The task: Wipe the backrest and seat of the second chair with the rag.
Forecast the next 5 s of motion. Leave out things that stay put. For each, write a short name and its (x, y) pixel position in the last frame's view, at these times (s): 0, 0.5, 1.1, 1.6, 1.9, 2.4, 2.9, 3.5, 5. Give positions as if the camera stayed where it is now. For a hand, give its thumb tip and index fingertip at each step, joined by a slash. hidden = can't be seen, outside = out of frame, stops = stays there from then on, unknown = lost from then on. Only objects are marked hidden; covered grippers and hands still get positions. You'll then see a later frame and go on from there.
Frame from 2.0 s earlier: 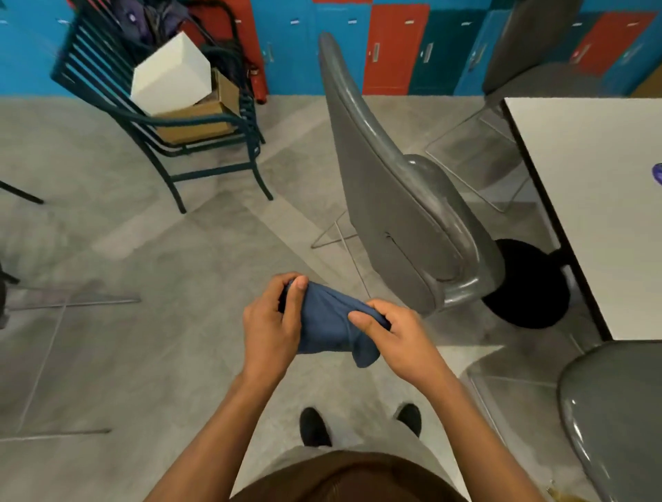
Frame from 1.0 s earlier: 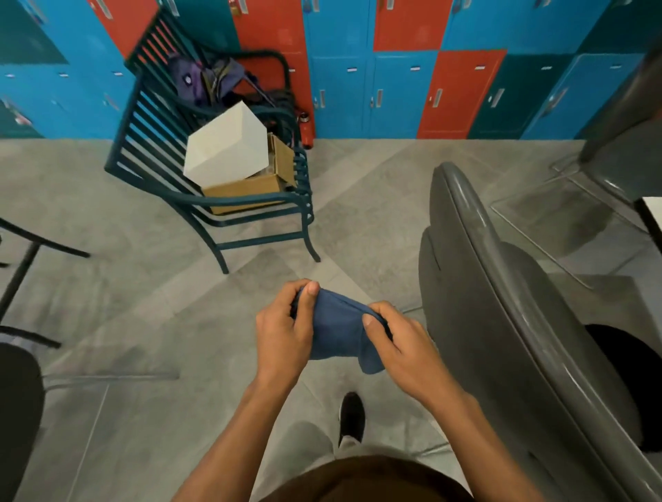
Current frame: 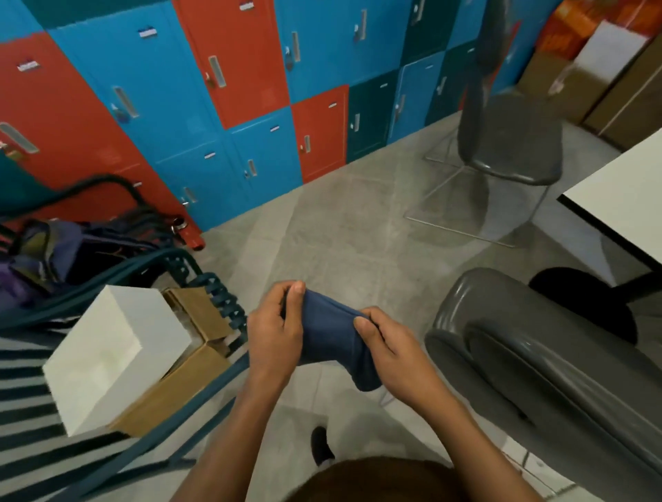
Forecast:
blue rag: (333, 334) (353, 217) (421, 142) (471, 122) (523, 135) (626, 164) outside outside outside
left hand: (296, 284)/(306, 289) (332, 177)/(337, 188) (420, 103)/(420, 118) (497, 90)/(491, 104) (565, 104)/(556, 121) outside outside outside outside
right hand: (358, 317)/(353, 334) (375, 205)/(368, 219) (448, 138)/(435, 143) (496, 120)/(479, 129) (543, 142)/(527, 145) (647, 178)/(633, 173) outside outside outside

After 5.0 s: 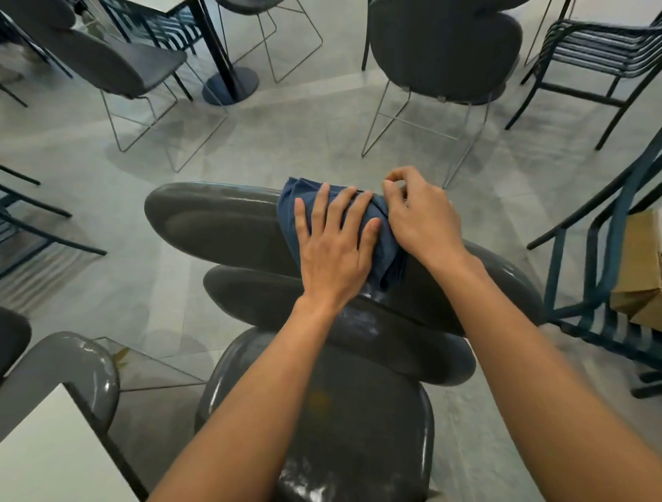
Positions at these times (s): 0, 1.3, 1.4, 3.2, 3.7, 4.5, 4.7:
blue rag: (339, 223) (309, 220) (294, 217) (200, 207) (187, 227) (228, 202) (222, 211)
left hand: (370, 218)/(360, 196) (293, 195)/(297, 185) (273, 192)/(278, 183) (165, 205)/(150, 188) (171, 233)/(152, 229) (252, 193)/(226, 182) (244, 213)/(219, 197)
right hand: (389, 180)/(387, 179) (380, 184)/(385, 209) (380, 183)/(386, 210) (382, 184)/(391, 216) (381, 184)/(393, 211) (375, 181)/(390, 210) (374, 182)/(387, 210)

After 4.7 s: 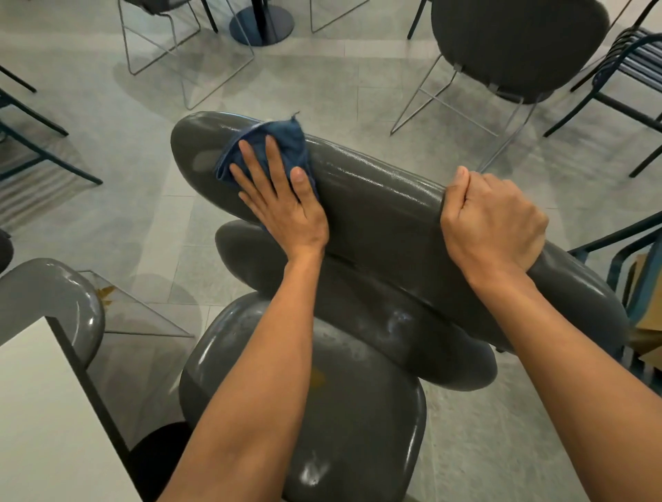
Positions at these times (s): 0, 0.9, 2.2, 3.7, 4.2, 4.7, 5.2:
blue rag: (267, 160) (386, 188) (407, 244) (533, 270) (509, 311) (511, 327) (559, 361)
left hand: (294, 168)/(264, 142) (408, 210)/(394, 178) (426, 249)/(425, 211) (587, 294)/(585, 244) (523, 319)/(522, 280) (492, 312)/(522, 303) (528, 331)/(545, 324)
right hand: (469, 161)/(466, 199) (466, 170)/(460, 189) (584, 276)/(560, 263) (628, 341)/(620, 309) (587, 384)/(610, 358) (491, 344)/(503, 349) (585, 366)/(597, 372)

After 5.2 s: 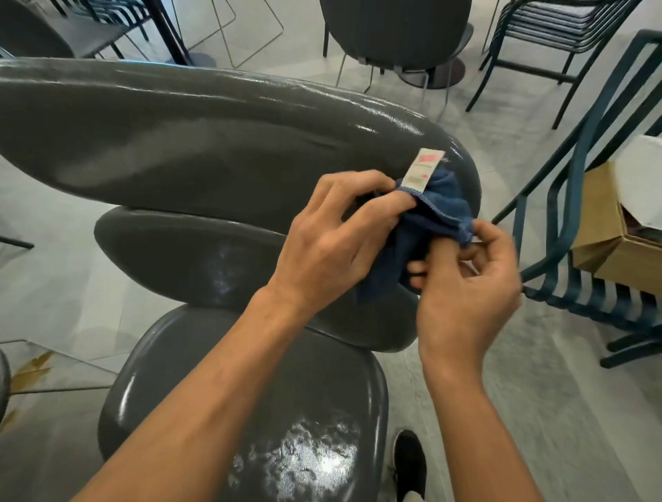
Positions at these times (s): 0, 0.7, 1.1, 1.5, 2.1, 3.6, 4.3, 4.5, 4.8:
blue rag: (419, 228) (433, 173) (440, 184) (447, 230) (435, 242) (200, 251) (132, 227) (136, 221) (138, 221)
left hand: (379, 205)/(392, 191) (304, 166)/(282, 122) (304, 189)/(272, 148) (303, 218)/(269, 176) (311, 258)/(279, 226) (193, 250)/(180, 239) (153, 253)/(123, 229) (157, 249)/(128, 222) (156, 250)/(124, 223)
right hand: (446, 225)/(457, 224) (457, 148)/(480, 122) (444, 203)/(495, 181) (447, 234)/(494, 218) (371, 236)/(427, 230) (251, 265)/(245, 242) (262, 269)/(251, 233) (262, 270)/(254, 229) (260, 267)/(256, 227)

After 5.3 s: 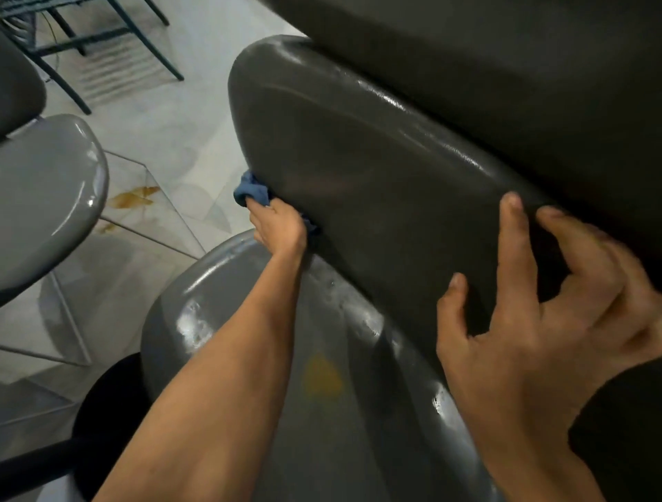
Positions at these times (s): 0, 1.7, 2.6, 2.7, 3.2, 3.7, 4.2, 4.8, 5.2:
blue rag: (254, 194) (361, 272) (437, 227) (536, 227) (570, 256) (508, 331) (607, 486) outside outside
left hand: (272, 207)/(257, 197) (385, 279)/(355, 252) (450, 270)/(415, 215) (529, 295)/(526, 217) (542, 330)/(554, 254) (490, 368)/(496, 308) outside/(608, 461) (570, 452)/(651, 425) (565, 360)/(638, 331)
right hand: (478, 278)/(529, 212) (509, 308)/(545, 208) (609, 452)/outside (632, 483)/outside outside outside outside outside outside

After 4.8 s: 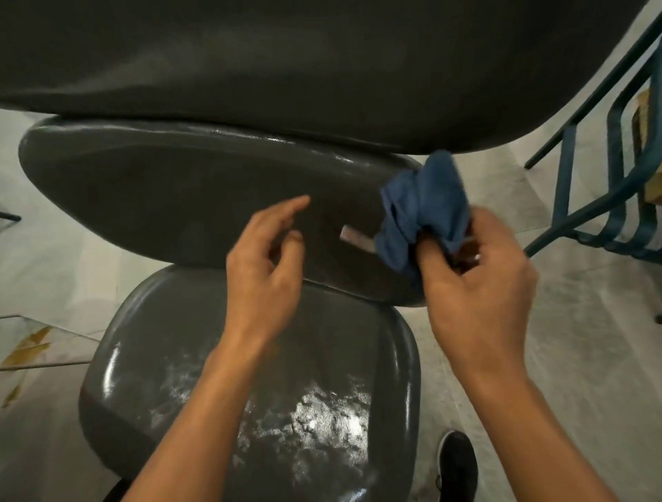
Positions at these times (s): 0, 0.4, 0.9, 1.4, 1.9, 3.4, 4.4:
blue rag: (422, 215) (403, 212) (414, 217) (447, 237) (459, 217) (461, 227) (426, 288)
left hand: (297, 234)/(309, 196) (283, 199)/(294, 164) (277, 194)/(285, 162) (291, 205)/(285, 164) (299, 210)/(288, 166) (285, 219)/(280, 179) (299, 243)/(295, 203)
right hand: (421, 231)/(432, 227) (407, 229)/(426, 202) (430, 238)/(433, 221) (479, 249)/(481, 219) (465, 236)/(472, 220) (496, 226)/(502, 205) (404, 284)/(442, 284)

